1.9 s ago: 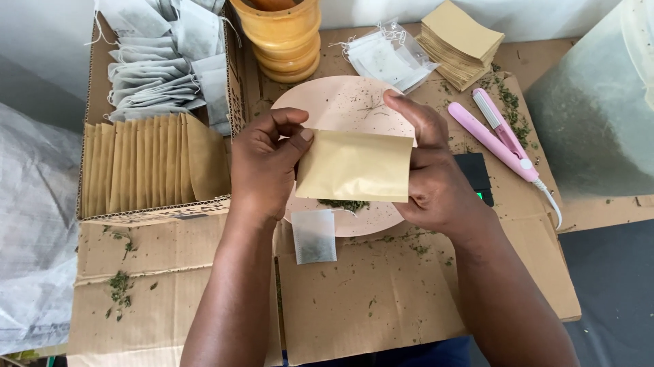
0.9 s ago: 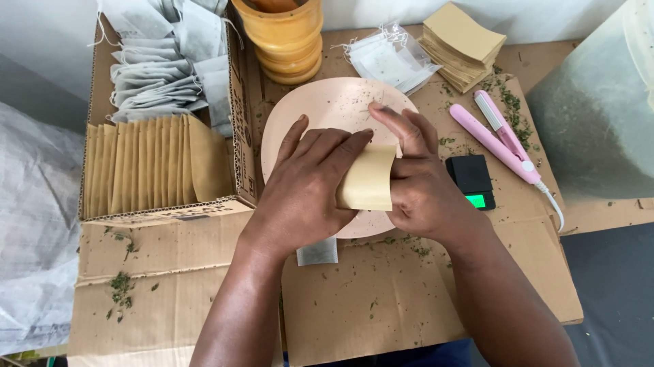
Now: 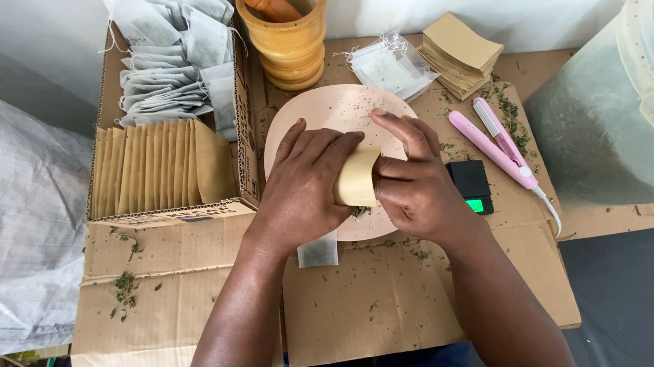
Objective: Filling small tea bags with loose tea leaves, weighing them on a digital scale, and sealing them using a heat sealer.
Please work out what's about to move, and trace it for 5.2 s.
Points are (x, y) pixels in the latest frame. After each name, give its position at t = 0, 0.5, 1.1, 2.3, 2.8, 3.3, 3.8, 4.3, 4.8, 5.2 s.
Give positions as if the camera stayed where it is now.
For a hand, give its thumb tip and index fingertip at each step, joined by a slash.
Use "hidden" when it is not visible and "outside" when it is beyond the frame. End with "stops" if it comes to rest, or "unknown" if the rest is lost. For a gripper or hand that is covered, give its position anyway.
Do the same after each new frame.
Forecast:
brown kraft paper pouch: (354, 177) (337, 164) (315, 150) (339, 158) (339, 159) (340, 159) (340, 158) (343, 161) stops
white filled tea bag: (318, 248) (318, 248) (310, 241) (390, 149) (386, 149) (385, 148) (375, 155) (370, 158) (369, 161) (366, 166)
left hand: (354, 203)/(358, 137) (339, 193)/(339, 122) (320, 181)/(311, 109) (333, 182)/(333, 119) (334, 184)/(334, 118) (340, 182)/(334, 118) (334, 185)/(332, 117) (336, 181)/(336, 120) (337, 188)/(341, 121) (342, 193)/(342, 126)
right hand: (378, 173)/(382, 195) (417, 150)/(402, 136) (311, 228)/(310, 206) (414, 135)/(418, 125) (409, 133)/(414, 126) (407, 134)/(411, 126) (398, 143)/(404, 134) (384, 158)/(393, 129) (378, 166)/(391, 138) (388, 165)/(369, 158)

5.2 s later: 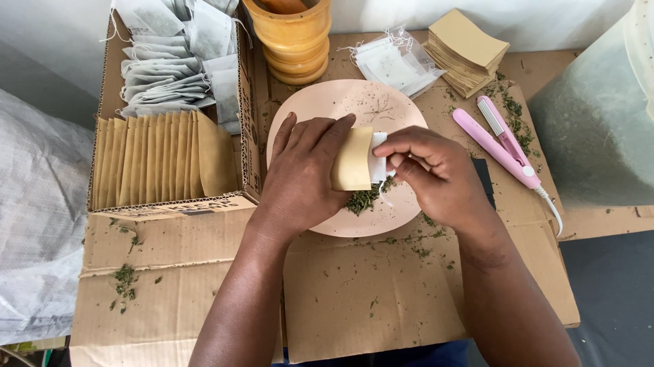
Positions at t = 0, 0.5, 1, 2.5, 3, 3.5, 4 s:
brown kraft paper pouch: (350, 160) (360, 182) (367, 175) (330, 158) (313, 148) (335, 161) (335, 161)
left hand: (347, 188)/(349, 120) (354, 202)/(373, 151) (355, 198)/(371, 134) (291, 131)/(302, 102) (270, 128)/(279, 101) (300, 132)/(308, 104) (301, 132)/(314, 104)
right hand: (395, 160)/(375, 152) (397, 179)/(410, 199) (378, 180)/(397, 191) (359, 178)/(350, 171) (346, 184)/(338, 173) (359, 198)/(344, 185) (357, 199)/(343, 183)

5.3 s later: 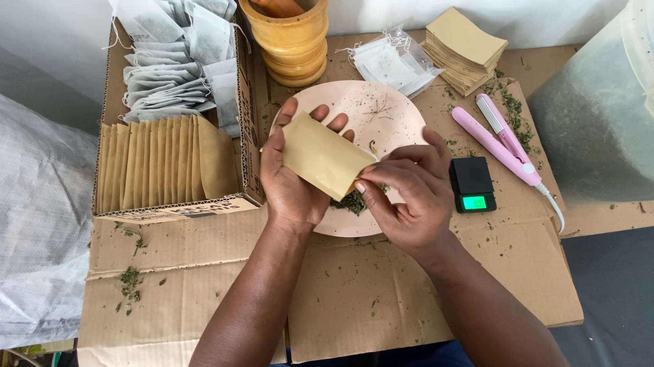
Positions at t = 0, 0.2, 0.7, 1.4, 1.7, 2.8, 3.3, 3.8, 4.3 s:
brown kraft paper pouch: (323, 155) (329, 159) (354, 170) (324, 156) (328, 157) (389, 136) (374, 169) (368, 175) (369, 175)
left hand: (280, 131)/(294, 102) (289, 135)/(302, 107) (314, 144)/(328, 117) (276, 133)/(296, 105) (283, 135)/(299, 108) (374, 160)/(345, 114) (372, 158)/(367, 150) (345, 146)/(347, 156) (346, 143)/(351, 150)
right hand: (358, 177)/(361, 173) (364, 169)/(372, 158) (366, 168)/(376, 132) (359, 193)/(344, 184) (361, 191)/(355, 195) (425, 129)/(456, 109) (391, 150)/(422, 110) (388, 148)/(412, 117) (393, 145)/(416, 118)

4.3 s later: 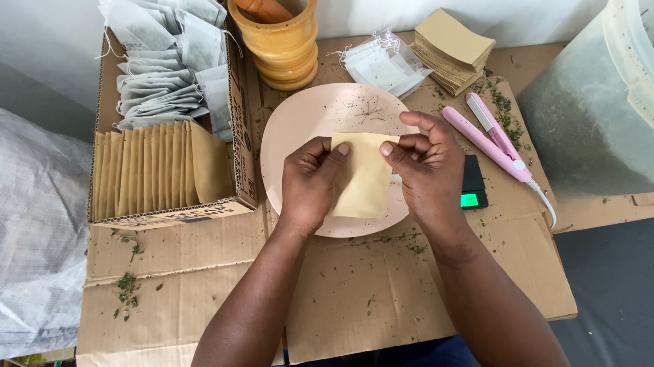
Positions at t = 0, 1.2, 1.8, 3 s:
brown kraft paper pouch: (362, 175) (323, 150) (338, 165) (352, 189)
pink heat sealer: (490, 142) (493, 140) (495, 128) (394, 172)
left hand: (338, 145)/(344, 151) (314, 132)/(317, 126) (331, 147)/(328, 159) (351, 171)/(355, 165)
right hand: (384, 146)/(406, 118) (493, 151)/(504, 125) (485, 148)/(503, 98) (398, 192)/(402, 153)

